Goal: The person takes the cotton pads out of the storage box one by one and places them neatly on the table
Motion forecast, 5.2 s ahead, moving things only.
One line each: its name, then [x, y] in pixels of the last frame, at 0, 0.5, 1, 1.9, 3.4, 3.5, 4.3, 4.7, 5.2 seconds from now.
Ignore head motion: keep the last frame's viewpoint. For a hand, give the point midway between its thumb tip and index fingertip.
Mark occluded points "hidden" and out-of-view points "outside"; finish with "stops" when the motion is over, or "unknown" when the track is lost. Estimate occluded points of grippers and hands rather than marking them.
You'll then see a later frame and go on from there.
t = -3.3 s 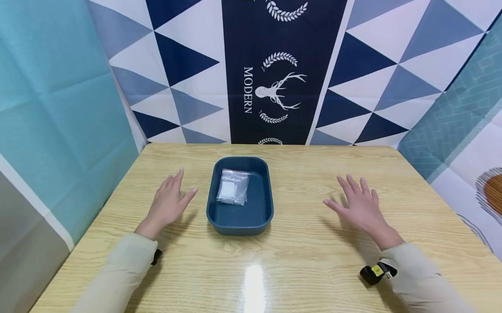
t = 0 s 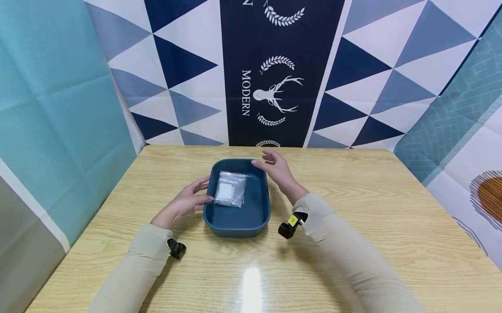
white cotton pad in clear zip bag: [228, 191] [228, 191] [228, 191] [228, 188] [234, 179] [236, 180] [252, 181] [263, 180] [276, 179]
right hand: [266, 156] [250, 160] [240, 166] [233, 188] [240, 182] [241, 182] [258, 186] [268, 184] [281, 182]

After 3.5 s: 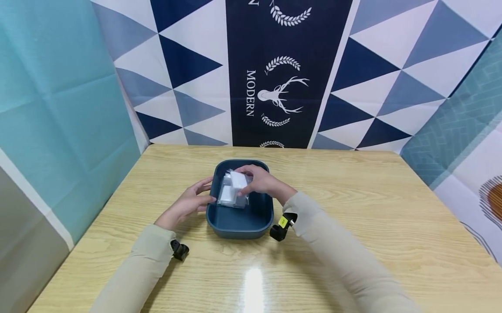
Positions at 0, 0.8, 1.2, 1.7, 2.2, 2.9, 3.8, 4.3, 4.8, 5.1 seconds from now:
white cotton pad in clear zip bag: [239, 181] [257, 183] [268, 182] [281, 181] [293, 180] [293, 188] stops
right hand: [244, 184] [262, 187] [272, 186] [285, 184] [298, 183] [298, 191] [295, 195] [295, 181] [291, 169] [284, 164]

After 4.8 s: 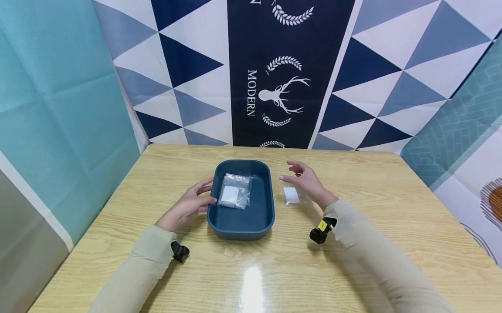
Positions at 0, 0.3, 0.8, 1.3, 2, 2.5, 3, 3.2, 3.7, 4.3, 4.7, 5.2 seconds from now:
white cotton pad in clear zip bag: [233, 193] [233, 193] [233, 193] [233, 193] [233, 193] [233, 193] [233, 193] [231, 193] [231, 191] [231, 184] [233, 179] [240, 176]
right hand: [292, 169] [285, 164] [272, 156] [257, 152] [239, 158] [235, 177] [234, 190] [235, 193] [237, 193] [237, 184] [238, 180] [245, 176]

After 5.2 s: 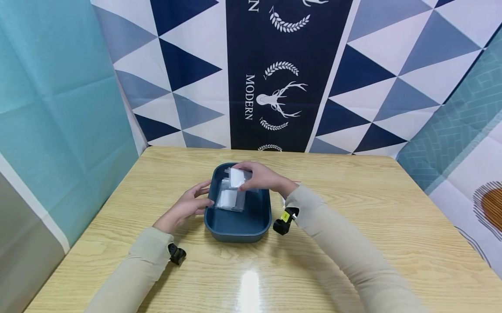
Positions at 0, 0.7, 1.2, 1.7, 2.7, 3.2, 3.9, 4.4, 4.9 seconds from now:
white cotton pad in clear zip bag: [238, 178] [262, 172] [282, 173] [304, 180] [320, 194] stops
right hand: [243, 179] [267, 173] [287, 173] [309, 180] [326, 196] [327, 199] [326, 197] [326, 183] [316, 178]

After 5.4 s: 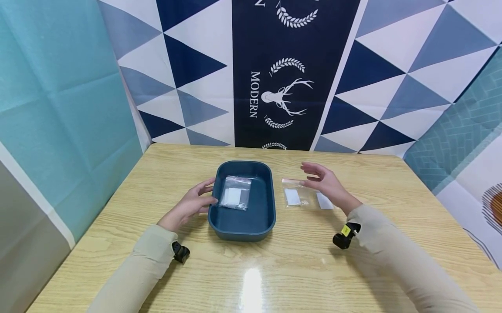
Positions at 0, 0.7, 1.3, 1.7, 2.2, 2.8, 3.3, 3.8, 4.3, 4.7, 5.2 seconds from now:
right hand: [310, 172] [288, 165] [270, 162] [262, 159] [250, 157] [241, 155] [235, 171] [237, 188] [240, 195] [241, 194] [238, 187]

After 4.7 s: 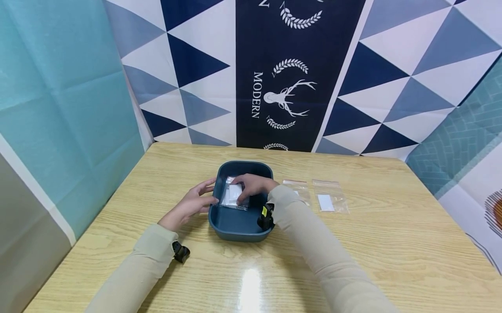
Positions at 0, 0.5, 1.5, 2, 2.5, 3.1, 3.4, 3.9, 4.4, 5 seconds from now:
white cotton pad in clear zip bag: [234, 193] [234, 188] [237, 177] [244, 173] [253, 173] [267, 172] [275, 171] [287, 175] [296, 184] [309, 189]
right hand: [242, 194] [240, 187] [243, 178] [249, 175] [258, 174] [273, 172] [281, 171] [292, 176] [302, 185] [316, 190]

